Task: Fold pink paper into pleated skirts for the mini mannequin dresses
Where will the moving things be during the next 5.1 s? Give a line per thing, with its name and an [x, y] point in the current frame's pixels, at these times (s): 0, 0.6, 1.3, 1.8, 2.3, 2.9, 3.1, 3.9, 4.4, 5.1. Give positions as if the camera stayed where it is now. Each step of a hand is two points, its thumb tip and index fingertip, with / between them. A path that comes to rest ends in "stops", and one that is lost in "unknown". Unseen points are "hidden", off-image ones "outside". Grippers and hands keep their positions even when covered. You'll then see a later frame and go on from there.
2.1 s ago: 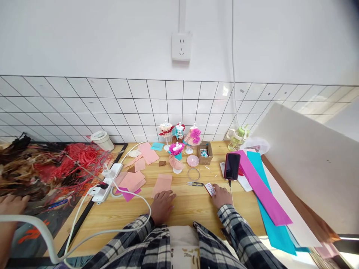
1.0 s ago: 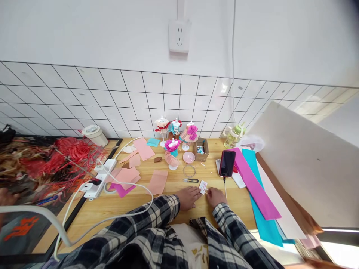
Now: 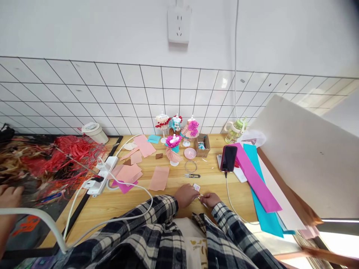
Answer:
small white and red card: [196, 188] [197, 188] [197, 189] [195, 191] [204, 182] [214, 180] stops
small white tape strip: hidden hidden hidden [192, 186] [187, 186] [178, 187] [175, 186] [172, 188] [174, 190] [175, 189]
left hand: [188, 196]/[188, 195] [189, 198]/[189, 198] [186, 194]/[186, 195] [184, 199]/[187, 197] [177, 201]/[185, 194] [164, 187]/[168, 184] [163, 187]/[164, 190] [160, 190]/[163, 190] [162, 194]/[163, 194] [162, 195]/[165, 192]
right hand: [189, 197]/[190, 201] [191, 199]/[190, 201] [188, 197]/[186, 198] [186, 182]/[198, 169] [193, 180]/[199, 165] [173, 186]/[168, 183] [172, 185]/[167, 181] [168, 197]/[159, 199] [169, 196]/[163, 195] [172, 190]/[170, 190]

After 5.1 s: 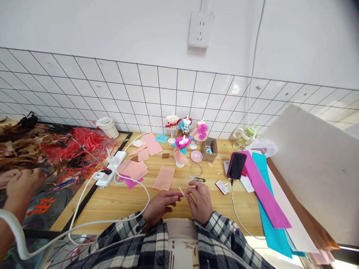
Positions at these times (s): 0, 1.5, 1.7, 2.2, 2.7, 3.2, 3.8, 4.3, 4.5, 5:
small white tape strip: [181, 191] [179, 196] stops
left hand: [169, 196]/[171, 193] [168, 194]/[168, 199] [169, 196]/[168, 200] [168, 195]/[170, 198] [168, 195]/[168, 200] [168, 197]/[167, 202] [170, 196]/[171, 199] stops
right hand: [179, 192]/[176, 191] [171, 197]/[169, 191] [171, 196]/[169, 196] [171, 197]/[167, 195] [170, 198]/[168, 195] [170, 197]/[169, 197] [172, 195]/[169, 196] [171, 197]/[169, 197] [173, 194]/[171, 196] [172, 196]/[171, 193]

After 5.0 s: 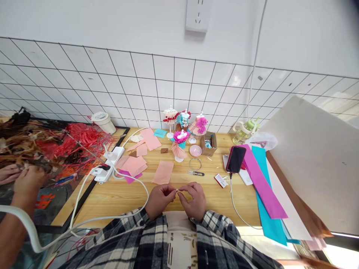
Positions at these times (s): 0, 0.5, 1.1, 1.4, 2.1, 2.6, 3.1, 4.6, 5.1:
small white tape strip: [177, 191] [178, 192] [185, 187] [195, 174] hidden hidden hidden hidden hidden
left hand: [167, 190]/[166, 193] [167, 192]/[166, 195] [160, 181]/[157, 183] [160, 181]/[156, 185] [159, 182]/[154, 186] [163, 183]/[159, 185] [163, 185]/[163, 179] [162, 190]/[163, 191] [163, 191]/[164, 192]
right hand: [170, 191]/[169, 188] [170, 191]/[169, 192] [180, 183]/[181, 188] [189, 169]/[190, 172] [203, 143]/[201, 141] [168, 185]/[165, 182] [169, 182]/[167, 183] [197, 175]/[196, 172] [208, 179]/[209, 178]

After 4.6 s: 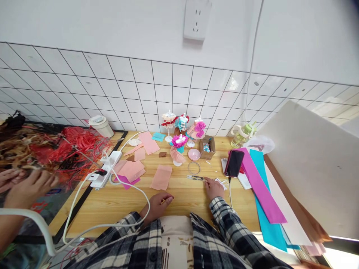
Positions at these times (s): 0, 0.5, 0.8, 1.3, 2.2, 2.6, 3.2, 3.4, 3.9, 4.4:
pink paper sheet: [161, 177] [161, 177] [161, 177] [161, 178] [176, 179] [173, 184] [174, 185] [173, 186] [174, 187] [175, 189]
left hand: [161, 196]/[162, 197] [162, 197]/[163, 198] [161, 197]/[163, 199] [153, 196]/[156, 192] [161, 196]/[161, 197] stops
right hand: [197, 180]/[196, 176] [208, 183]/[208, 182] [208, 184]/[208, 183] [207, 185]/[208, 176] [166, 195]/[166, 195] [167, 196]/[167, 198] [168, 197]/[167, 197] stops

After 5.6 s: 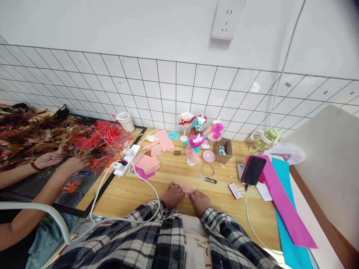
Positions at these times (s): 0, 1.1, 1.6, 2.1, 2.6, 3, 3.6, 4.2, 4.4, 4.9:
pink paper sheet: [188, 190] [188, 193] [188, 194] [188, 195] [188, 196] [189, 194] [188, 193] [179, 198] stops
left hand: [171, 194]/[171, 195] [172, 195]/[171, 195] [173, 195]/[172, 196] [173, 196]/[172, 196] [178, 198]/[179, 187] [179, 194]/[179, 194] [177, 193]/[176, 194] [173, 193]/[174, 195] stops
right hand: [181, 196]/[179, 196] [181, 196]/[180, 196] [181, 196]/[181, 197] [182, 196]/[182, 197] [182, 195]/[181, 195] [180, 193]/[179, 193] [179, 195]/[178, 192] [203, 187]/[200, 184] [223, 184]/[222, 183] [222, 185]/[221, 186]

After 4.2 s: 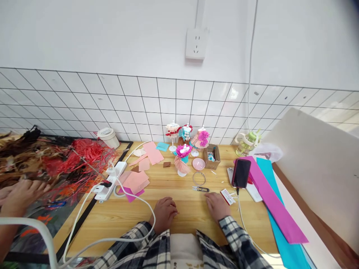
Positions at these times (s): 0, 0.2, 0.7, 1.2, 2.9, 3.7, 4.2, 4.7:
pink paper sheet: [173, 214] [174, 215] [174, 214] [161, 200] [168, 209] [178, 201] [180, 203] [179, 204]
left hand: [166, 210]/[167, 212] [165, 210]/[167, 212] [165, 209]/[166, 211] [150, 196]/[152, 197] [160, 208]/[161, 211] [168, 199]/[168, 202] [169, 201]/[170, 204] [169, 203]/[170, 204]
right hand: [196, 197]/[194, 194] [216, 191]/[215, 189] [215, 191]/[215, 193] [216, 191]/[215, 193] [219, 189]/[218, 193] [167, 199]/[173, 197] [169, 200]/[174, 198] [168, 201]/[173, 201]

